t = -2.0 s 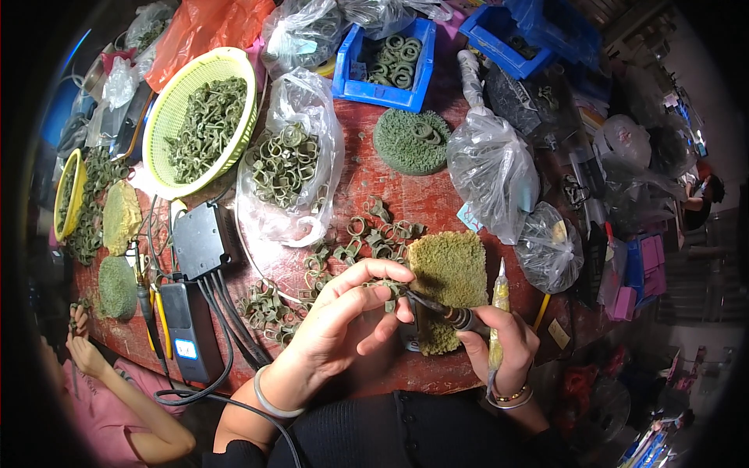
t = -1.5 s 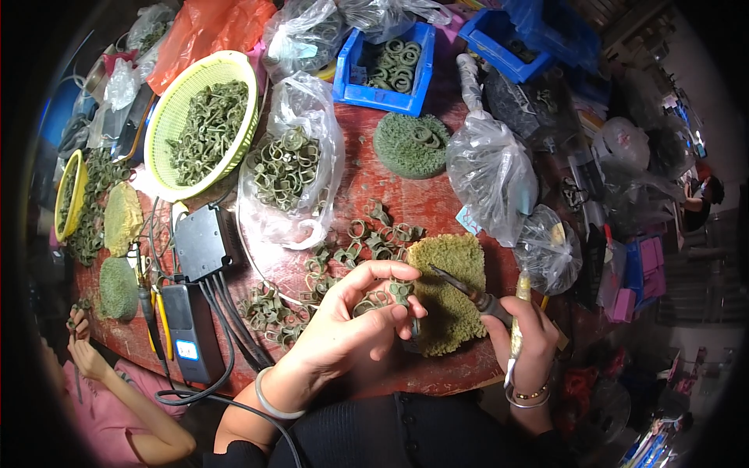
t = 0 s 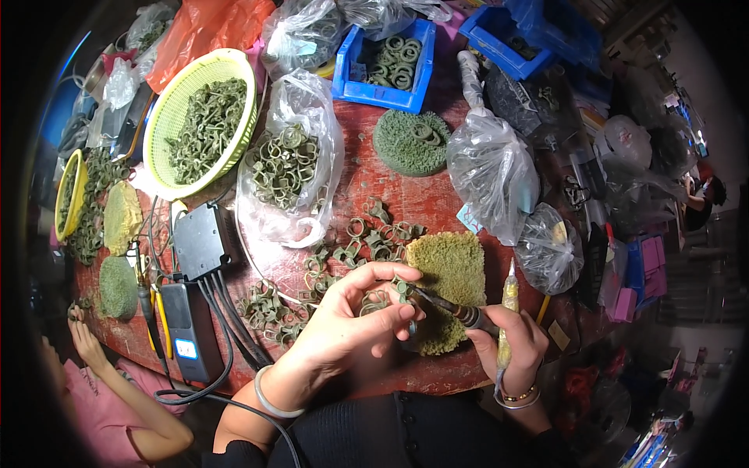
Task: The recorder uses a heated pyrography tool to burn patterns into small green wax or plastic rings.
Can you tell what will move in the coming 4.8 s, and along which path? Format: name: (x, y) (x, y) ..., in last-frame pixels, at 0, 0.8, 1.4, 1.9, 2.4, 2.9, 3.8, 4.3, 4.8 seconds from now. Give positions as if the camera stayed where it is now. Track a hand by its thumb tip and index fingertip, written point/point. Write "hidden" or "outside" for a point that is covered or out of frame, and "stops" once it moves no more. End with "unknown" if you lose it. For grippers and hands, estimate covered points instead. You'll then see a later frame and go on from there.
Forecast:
dark heated pen tool: (465, 314) (465, 314) (465, 315) (466, 315) (484, 301) (463, 317) stops

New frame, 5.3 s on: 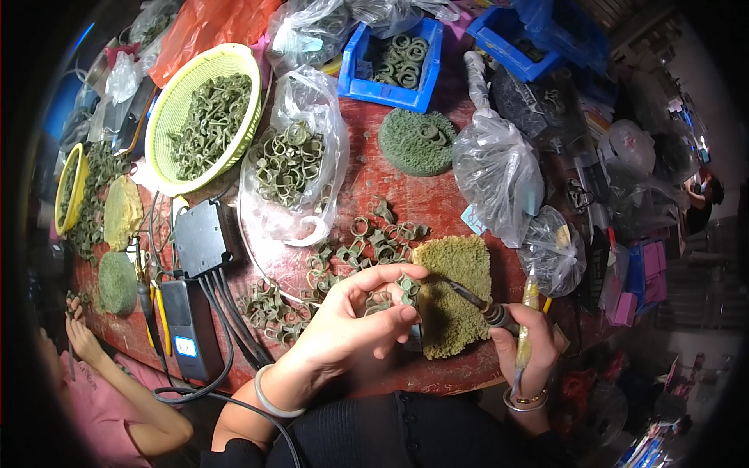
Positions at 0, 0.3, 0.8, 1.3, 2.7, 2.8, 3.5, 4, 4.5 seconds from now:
dark heated pen tool: (489, 310) (494, 306) (466, 319) (464, 318) (487, 318) (492, 308) (461, 318) stops
yellow-wrapped carving tool: (525, 328) (528, 333) (508, 326) (505, 326) (521, 331) (528, 331) (504, 326) stops
left hand: (412, 312)/(419, 271) (395, 306)/(415, 265) stops
right hand: (484, 328)/(506, 307) (493, 322)/(515, 305) (465, 336)/(488, 314) (462, 334)/(486, 313) (479, 333)/(501, 314) (489, 325)/(510, 309) (461, 333)/(483, 311) stops

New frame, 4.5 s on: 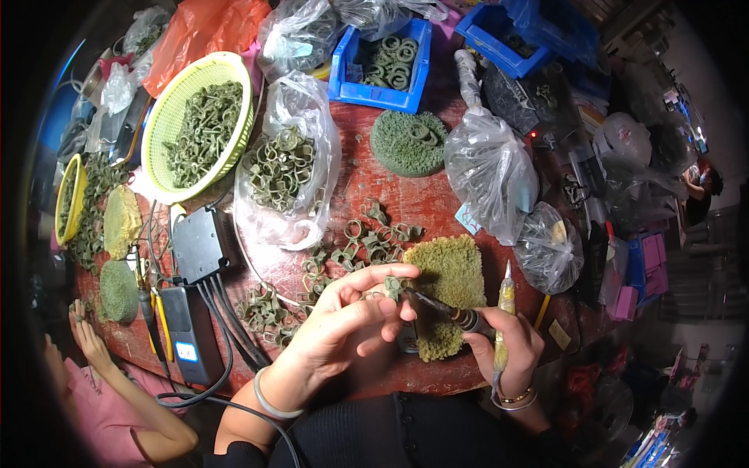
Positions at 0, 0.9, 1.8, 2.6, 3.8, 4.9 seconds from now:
dark heated pen tool: (462, 317) (462, 317) (461, 315) (480, 302) (467, 322) (484, 301)
yellow-wrapped carving tool: (503, 325) (503, 325) (502, 323) (515, 326) (510, 328) (518, 328)
green wax ring: (394, 287) (396, 290) (398, 290) (392, 281) (404, 298) (360, 281)
left hand: (387, 303)/(407, 267) (393, 311)/(411, 267) (396, 313)/(412, 267) (388, 316)/(402, 261) (397, 308)/(402, 284) (385, 307)/(388, 256)
right hand: (458, 334)/(480, 310) (458, 332)/(481, 309) (458, 330)/(479, 309) (482, 321)/(502, 303) (467, 339)/(490, 317) (487, 321)/(507, 303)

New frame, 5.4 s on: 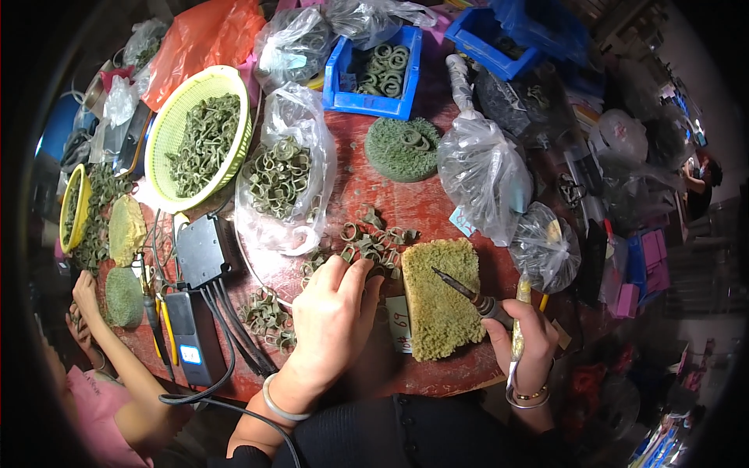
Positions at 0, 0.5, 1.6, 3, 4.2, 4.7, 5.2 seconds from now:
dark heated pen tool: (483, 304) (493, 300) (440, 272) (554, 323) (521, 289) (486, 320) (479, 332)
yellow-wrapped carving tool: (518, 331) (528, 329) (478, 298) (529, 310) (476, 296) (475, 313) (474, 325)
green wax ring: (355, 289) (355, 293) (362, 306) stops
green wax ring: hidden (401, 281) (407, 305) (403, 309) (410, 313) (408, 300) (406, 299)
left hand: (366, 280)/(366, 263) (384, 292)/(379, 287) (394, 315)/(404, 295) (397, 311)/(402, 293) (401, 317)/(398, 304) (398, 313)/(396, 291) (394, 313)/(390, 291)
right hand: (485, 320)/(506, 305) (487, 320)/(510, 302) (426, 304)/(440, 277) (494, 336)/(495, 298) (458, 295)/(454, 285) (439, 319)/(439, 305) (432, 329)/(431, 309)

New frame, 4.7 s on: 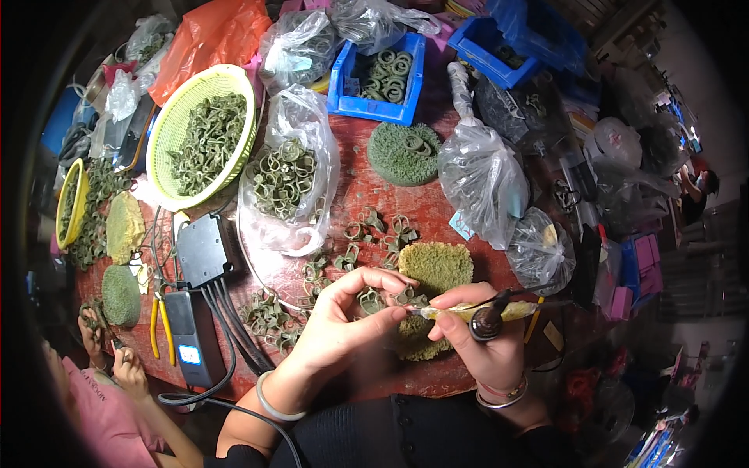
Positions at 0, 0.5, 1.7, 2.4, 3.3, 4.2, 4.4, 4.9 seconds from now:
dark heated pen tool: (487, 319) (480, 332) (448, 321) (539, 335) (487, 358) (498, 338) (497, 332) (515, 340)
yellow-wrapped carving tool: (476, 312) (475, 325) (476, 317) (508, 315) (487, 331) (490, 319) (483, 317) (496, 319)
green wax ring: (411, 301) (409, 300) (411, 317) (405, 310) (411, 317) (408, 312) (414, 321) (408, 313)
left hand: (401, 313)/(399, 292) (396, 313)/(393, 292) (404, 322)/(402, 299) (401, 323)/(405, 294) (397, 323)/(403, 302) (397, 322)/(401, 297) (402, 329)/(407, 305) (400, 323)/(404, 298)
right hand: (441, 319)/(442, 305) (434, 329)/(433, 310) (435, 324)/(443, 286) (467, 322)/(470, 300) (437, 331)/(453, 307) (445, 323)/(452, 302) (442, 327)/(448, 307) (448, 330)/(457, 306)

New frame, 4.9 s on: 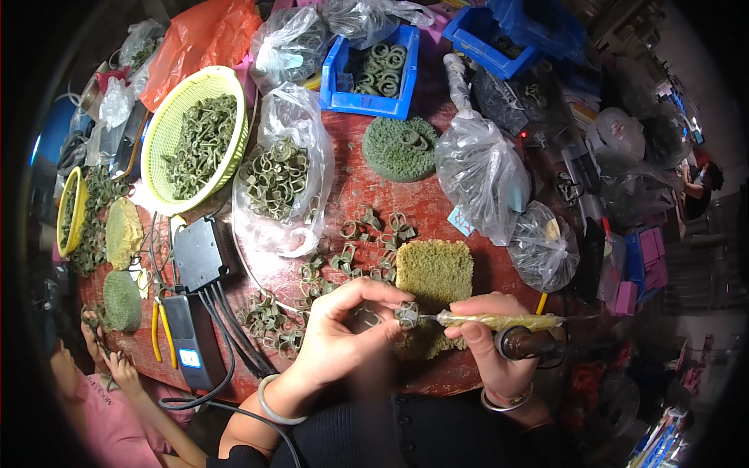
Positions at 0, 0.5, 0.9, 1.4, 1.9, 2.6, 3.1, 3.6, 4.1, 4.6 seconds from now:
dark heated pen tool: (517, 343) (512, 329) (457, 322) stops
yellow-wrapped carving tool: (497, 321) (515, 317) (493, 328) stops
green wax ring: (407, 315) (399, 304) (388, 294) stops
left hand: (399, 325)/(403, 299) (397, 316)/(395, 282) (389, 308)/(381, 280) (388, 307)/(381, 279) (387, 305)/(382, 277) (388, 307)/(381, 279) (389, 306)/(381, 278) (384, 306)/(381, 276) (391, 308)/(386, 275) (393, 308)/(384, 268)
right hand: (448, 332)/(457, 308) (473, 323)/(482, 300) (455, 336)/(473, 312) stops

